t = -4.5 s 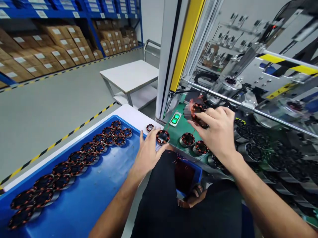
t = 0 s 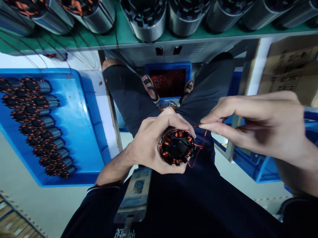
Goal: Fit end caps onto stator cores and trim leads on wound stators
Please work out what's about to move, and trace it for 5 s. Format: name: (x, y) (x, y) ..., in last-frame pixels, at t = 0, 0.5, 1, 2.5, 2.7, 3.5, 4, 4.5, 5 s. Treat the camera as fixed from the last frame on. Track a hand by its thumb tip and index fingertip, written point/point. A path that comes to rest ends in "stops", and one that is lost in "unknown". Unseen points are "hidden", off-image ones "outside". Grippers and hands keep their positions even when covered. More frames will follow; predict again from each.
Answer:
wound stator with copper coils: (176, 146) (166, 138) (160, 131) (173, 136) (185, 126) (196, 143) (180, 146) (164, 117) (178, 122)
wire cutters with teal handles: outside outside outside outside outside outside outside outside (268, 111)
left hand: (192, 159)/(187, 133) (194, 146)/(178, 116) (190, 132)/(170, 114) unknown

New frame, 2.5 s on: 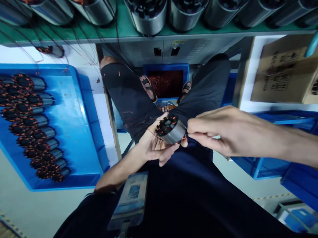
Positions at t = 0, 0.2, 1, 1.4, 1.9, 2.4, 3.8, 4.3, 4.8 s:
wound stator with copper coils: (171, 130) (184, 120) (195, 138) (179, 141) (162, 113) (177, 118) (153, 98) (159, 102) (154, 97)
wire cutters with teal handles: (313, 44) (313, 44) (313, 44) (313, 44) outside (298, 80) (181, 110) (181, 109) (170, 100)
right hand: (186, 142)/(205, 146) (196, 137)/(203, 137) (212, 151)/(214, 159) (219, 129)/(239, 141) (279, 51)/outside (223, 108)/(217, 101) (186, 129)/(171, 99) (188, 128)/(173, 102) (165, 102)/(165, 109)

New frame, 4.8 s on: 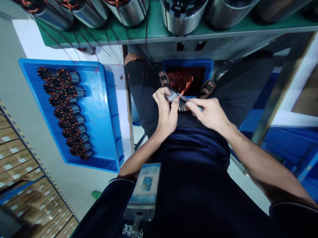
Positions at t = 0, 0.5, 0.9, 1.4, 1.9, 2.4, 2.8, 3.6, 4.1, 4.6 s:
wound stator with copper coils: (173, 97) (173, 99) (188, 120) (185, 117) (187, 116) (186, 111) (190, 113) (176, 107) (180, 110) (182, 113)
wire cutters with teal handles: (191, 104) (188, 91) (216, 119) (224, 133) (220, 124) (216, 128) (216, 120) (208, 111) (211, 120) (209, 120)
left hand: (175, 97)/(170, 96) (177, 101)/(173, 98) (184, 130)/(193, 100) (187, 131)/(193, 101) (193, 127)/(193, 99) (188, 112)/(187, 95) (191, 111)/(195, 95) (175, 99)/(170, 97) (180, 107)/(176, 104) (185, 114)/(178, 108)
right hand: (185, 104)/(183, 110) (178, 96)/(180, 100) (195, 136)/(198, 131) (219, 136)/(201, 114) (211, 126)/(199, 112) (212, 126)/(198, 103) (213, 121)/(197, 102) (206, 112)/(192, 89) (207, 120)/(192, 96) (208, 120)/(187, 99)

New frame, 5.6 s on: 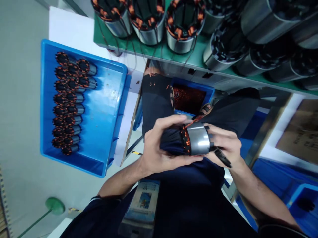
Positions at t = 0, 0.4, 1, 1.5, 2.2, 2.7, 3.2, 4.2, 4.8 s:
wound stator with copper coils: (196, 139) (113, 115) (86, 93) stops
wound stator with copper coils: (112, 13) (112, 13) (112, 13) (125, 20) (179, 127) (193, 130) (183, 119) (191, 126) (179, 107)
wire cutters with teal handles: (221, 155) (214, 144) (209, 135) (192, 144) (271, 143) (261, 122) (221, 153) (217, 149) (190, 109)
left hand: (207, 166)/(191, 118) (126, 120)/(107, 105) (94, 99)/(76, 90) (138, 34)/(132, 21) (196, 147)/(192, 112) (200, 152)/(190, 131) (188, 129)/(178, 124) (201, 142)/(189, 135) (184, 106)/(177, 106)

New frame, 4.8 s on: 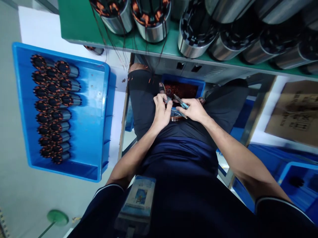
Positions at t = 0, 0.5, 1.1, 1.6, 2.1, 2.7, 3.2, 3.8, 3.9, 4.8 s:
wound stator with copper coils: (168, 102) (179, 119) (173, 118) (176, 120) (177, 120) (180, 121) (184, 120) (182, 119) (180, 117) (144, 131)
wire cutters with teal handles: (181, 103) (198, 114) (205, 131) (205, 133) (203, 130) (204, 127) (208, 129) (201, 122) (203, 116) (180, 142)
left hand: (172, 100)/(167, 101) (183, 139)/(172, 109) (179, 123)/(175, 104) (182, 131)/(182, 106) unknown
right hand: (176, 108)/(177, 107) (179, 134)/(182, 126) (196, 131)/(183, 116) (199, 132)/(185, 118) (200, 130)/(187, 110) (199, 128)/(188, 117) (202, 126)/(191, 103) (197, 124)/(185, 106) (193, 122)/(184, 107) (168, 144)/(160, 139)

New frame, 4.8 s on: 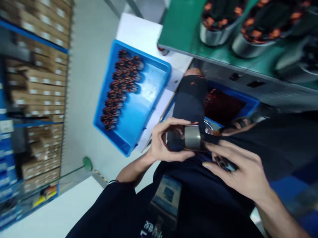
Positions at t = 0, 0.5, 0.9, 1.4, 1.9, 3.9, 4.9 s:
wound stator with copper coils: (191, 137) (129, 101) (127, 96) stops
wound stator with copper coils: (220, 21) (220, 21) (220, 21) (218, 19) (225, 122) (240, 135) hidden
wire cutters with teal handles: (224, 162) (220, 162) (211, 154) (217, 159) (266, 158) (257, 172) (230, 116)
left hand: (191, 155)/(186, 121) (133, 105)/(127, 96) (133, 100)/(123, 87) (232, 42)/(215, 24) (233, 143)/(236, 97) (243, 153)/(236, 140) unknown
right hand: (206, 158)/(202, 150) (208, 159)/(200, 150) (202, 154)/(198, 146) (211, 159)/(203, 146) (239, 151)/(239, 150) (245, 166)/(234, 154) (218, 112)/(220, 114)

